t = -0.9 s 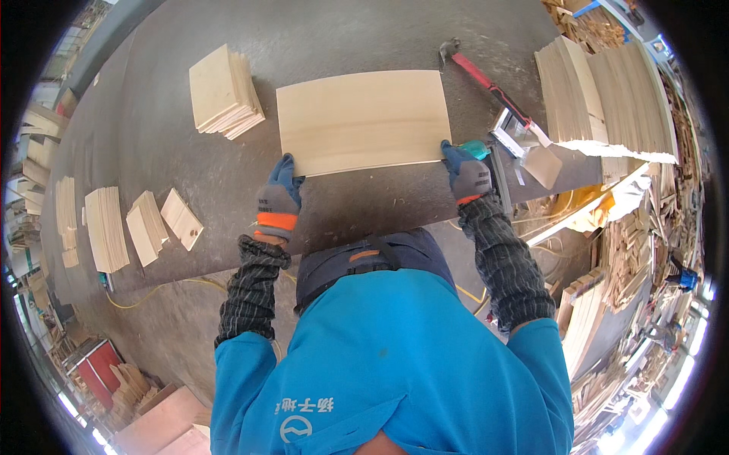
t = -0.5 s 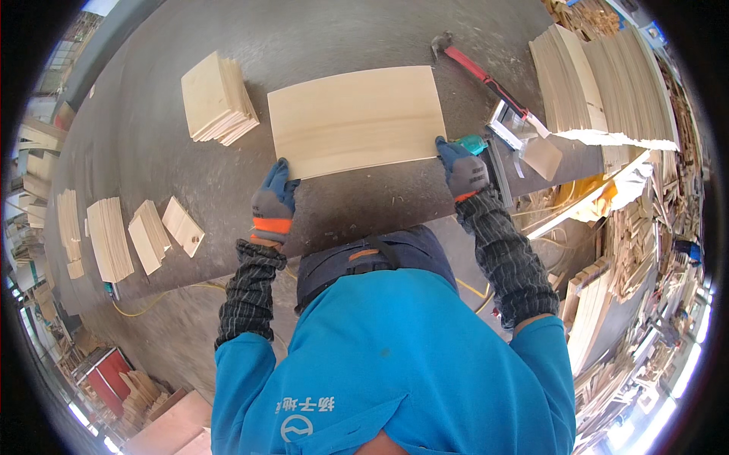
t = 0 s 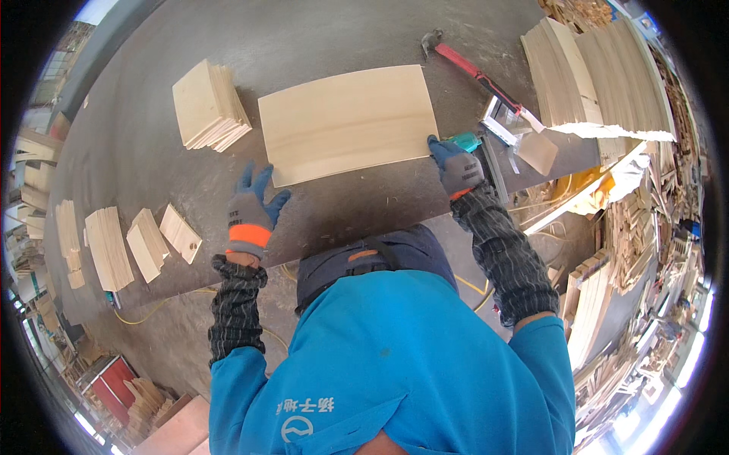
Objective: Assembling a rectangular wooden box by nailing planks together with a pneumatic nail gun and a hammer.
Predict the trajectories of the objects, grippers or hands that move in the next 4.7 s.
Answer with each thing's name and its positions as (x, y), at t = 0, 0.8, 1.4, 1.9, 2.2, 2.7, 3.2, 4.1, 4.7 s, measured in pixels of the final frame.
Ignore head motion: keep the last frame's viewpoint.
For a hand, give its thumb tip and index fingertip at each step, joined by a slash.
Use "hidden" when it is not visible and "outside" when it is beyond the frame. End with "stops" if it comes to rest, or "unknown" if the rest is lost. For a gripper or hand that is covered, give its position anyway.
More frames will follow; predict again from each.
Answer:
teal pneumatic nail gun: (473, 151) (467, 156) (498, 168) (474, 170) (473, 171) (474, 170) (503, 222) (433, 212) (319, 199)
left hand: (289, 190)/(276, 164) (403, 160)/(408, 138) (402, 161)/(408, 139) (403, 160)/(410, 139) (403, 161)/(411, 140) (404, 160)/(412, 138) (328, 175)/(317, 138) (297, 188)/(292, 174) (302, 190)/(295, 174)
right hand: (445, 155)/(433, 138) (463, 164)/(477, 139) (492, 183)/(489, 178) (470, 189)/(465, 183) (468, 190)/(466, 185) (471, 188)/(467, 183) (493, 233)/(490, 219) (428, 231)/(429, 218) (321, 224)/(329, 215)

